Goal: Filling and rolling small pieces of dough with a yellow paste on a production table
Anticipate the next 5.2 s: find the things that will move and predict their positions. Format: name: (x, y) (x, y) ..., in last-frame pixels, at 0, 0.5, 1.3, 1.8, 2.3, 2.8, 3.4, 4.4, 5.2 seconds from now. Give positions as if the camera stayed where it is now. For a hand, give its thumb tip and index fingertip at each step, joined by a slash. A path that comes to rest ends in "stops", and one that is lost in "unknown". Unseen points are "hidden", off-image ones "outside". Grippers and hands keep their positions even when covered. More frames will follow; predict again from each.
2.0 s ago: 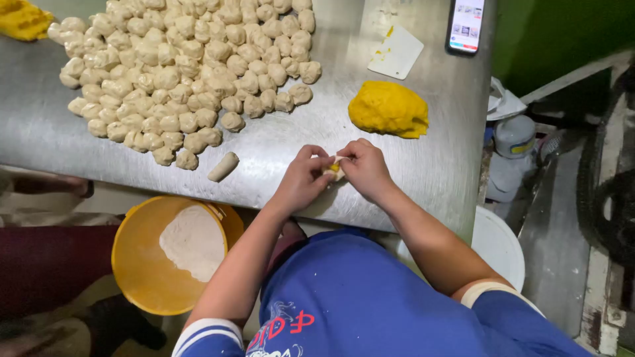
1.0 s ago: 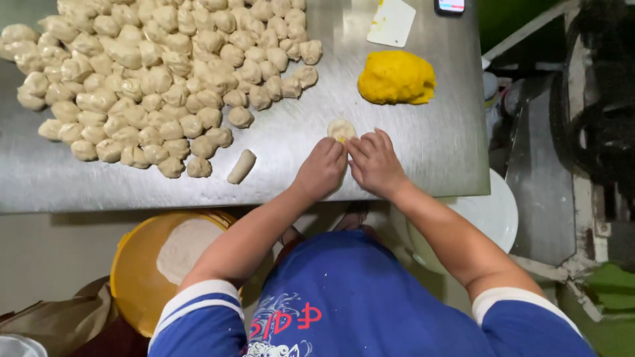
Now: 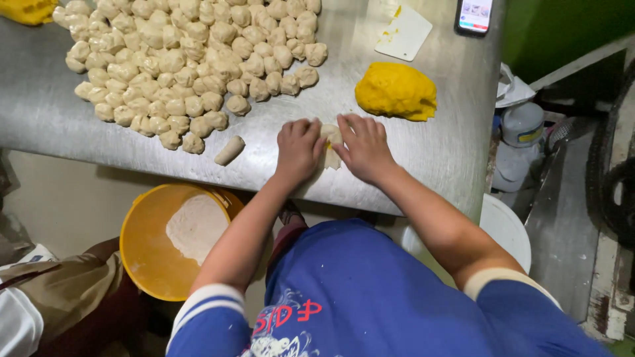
pale dough piece: (330, 145) (333, 153) (334, 159) (338, 178) (255, 153) (252, 155) stops
pale dough piece: (290, 85) (290, 85) (290, 85) (290, 85) (290, 85) (282, 79) (345, 161) (322, 146) (327, 154)
pinch of yellow paste: hidden hidden hidden hidden (436, 105) (403, 132) (339, 156) hidden (335, 147)
left hand: (325, 138)/(318, 123) (332, 155)/(320, 151) (328, 172)/(317, 157) (358, 201)/(343, 170) (267, 164)/(256, 147) (295, 89)/(290, 94) (337, 170)/(344, 151) (314, 170)/(308, 136) (331, 187)/(329, 173)
right hand: (334, 144)/(338, 120) (321, 159)/(341, 154) (329, 172)/(337, 154) (436, 144)/(436, 142) (433, 110)/(441, 106) (403, 137)/(410, 122) (344, 157)/(347, 154) (334, 168)/(351, 138) (338, 198)/(336, 178)

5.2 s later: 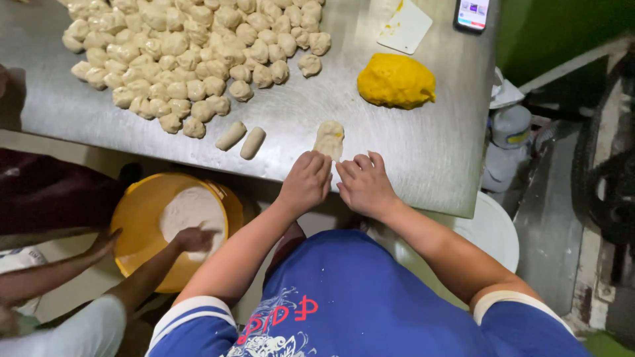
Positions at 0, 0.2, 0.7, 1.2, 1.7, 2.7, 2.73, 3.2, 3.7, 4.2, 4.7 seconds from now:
pale dough piece: (329, 142) (330, 143) (327, 156) (326, 148) (330, 157) (259, 111) stops
pale dough piece: (240, 90) (240, 90) (240, 90) (240, 90) (240, 90) (238, 90) (239, 93) (319, 114) (341, 140) (339, 139) (332, 133)
pinch of yellow paste: hidden hidden hidden hidden hidden (452, 105) (451, 109) (324, 119) (341, 136) hidden hidden
left hand: (333, 174)/(331, 161) (332, 183)/(330, 166) (325, 149)/(319, 151) (326, 144)/(321, 130) (325, 168)/(325, 133) (247, 101)/(240, 95) (245, 102)/(237, 93) (306, 108)/(310, 100) (334, 132)/(337, 122) (342, 136)/(335, 133) (323, 157)/(325, 129)
right hand: (339, 185)/(338, 165) (332, 180)/(330, 165) (324, 155)/(334, 152) (322, 149)/(334, 138) (327, 168)/(342, 145) (451, 103)/(457, 102) (450, 104)/(458, 102) (323, 120)/(325, 93) (354, 144)/(342, 128) (344, 156)/(339, 137) (319, 158)/(331, 131)

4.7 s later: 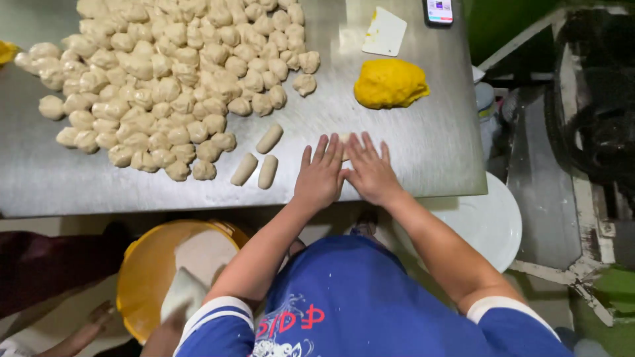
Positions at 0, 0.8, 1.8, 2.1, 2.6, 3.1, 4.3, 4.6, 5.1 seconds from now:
pale dough piece: (343, 146) (344, 152) (347, 156) (348, 159) hidden hidden (303, 139) stops
pale dough piece: (277, 96) (277, 96) (277, 96) (277, 96) (277, 96) (277, 96) (279, 93) (357, 152) (346, 159)
left hand: (347, 170)/(341, 143) (361, 197)/(354, 177) (345, 156)/(339, 145) (348, 164)/(340, 143) (379, 177)/(355, 141) (376, 143)/(345, 110) (292, 103)/(286, 101) (364, 161)/(363, 159) (339, 153)/(343, 152)
right hand: (342, 172)/(346, 144) (355, 185)/(351, 170) (346, 157)/(351, 136) (348, 162)/(350, 139) (410, 159)/(417, 137) (431, 155)/(434, 140) (441, 133)/(447, 126) (411, 87)/(424, 76) (431, 97)/(433, 79)

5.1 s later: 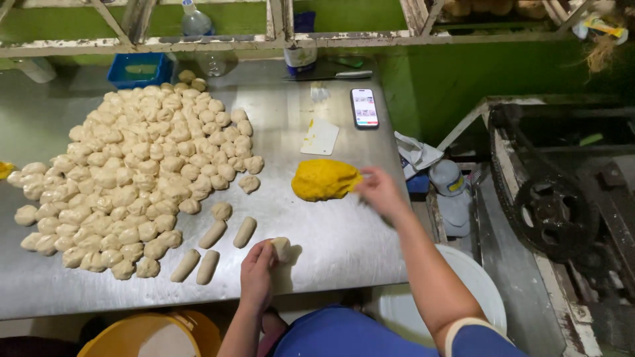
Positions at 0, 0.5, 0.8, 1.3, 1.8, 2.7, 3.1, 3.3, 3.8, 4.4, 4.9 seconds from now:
pale dough piece: (280, 249) (294, 244) (303, 254) (308, 237) (302, 235) (290, 251) (301, 240) (305, 245) (300, 240) (305, 258) (270, 259)
pinch of yellow paste: (356, 180) (296, 245) (299, 248) (305, 236) hidden hidden hidden hidden hidden hidden hidden
left hand: (269, 245)/(276, 243) (292, 250)/(295, 238) (297, 253)/(302, 230) (306, 242)/(305, 239) (303, 264)/(298, 236) (294, 307)/(285, 295) (297, 244)/(289, 236) (304, 244)/(295, 243) (296, 244)/(289, 237) (300, 273)/(292, 250) (277, 266)/(274, 269)
right hand: (356, 189)/(358, 172) (304, 249)/(291, 245) (305, 249)/(310, 247) (317, 247)/(309, 228) (300, 267)/(301, 231) (299, 277)/(297, 259) (303, 245)/(304, 219) (304, 252)/(311, 245) (300, 245)/(298, 225) (306, 268)/(302, 247) (339, 232)/(336, 223)

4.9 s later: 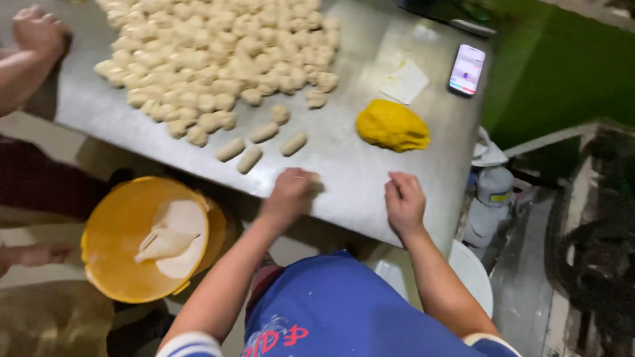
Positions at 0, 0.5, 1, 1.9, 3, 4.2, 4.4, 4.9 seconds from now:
pale dough piece: (312, 179) (273, 170) stops
pale dough piece: (280, 114) (281, 117) (332, 155) (350, 187) (349, 177) (351, 183) stops
pinch of yellow paste: hidden (426, 136) (397, 166) (348, 182) hidden hidden hidden hidden
left hand: (318, 188)/(314, 190) (290, 131)/(284, 114) (339, 169)/(333, 169) (343, 188)/(352, 171) (347, 198)/(344, 169) (351, 176)/(349, 160) (348, 189)/(341, 182) (348, 183)/(342, 171)
right hand: (388, 184)/(389, 174) (420, 139)/(427, 131) (392, 170)/(403, 153) (357, 180)/(357, 174) (342, 196)/(352, 176) (352, 180)/(361, 159) (342, 190)/(355, 185) (341, 185)/(356, 172)

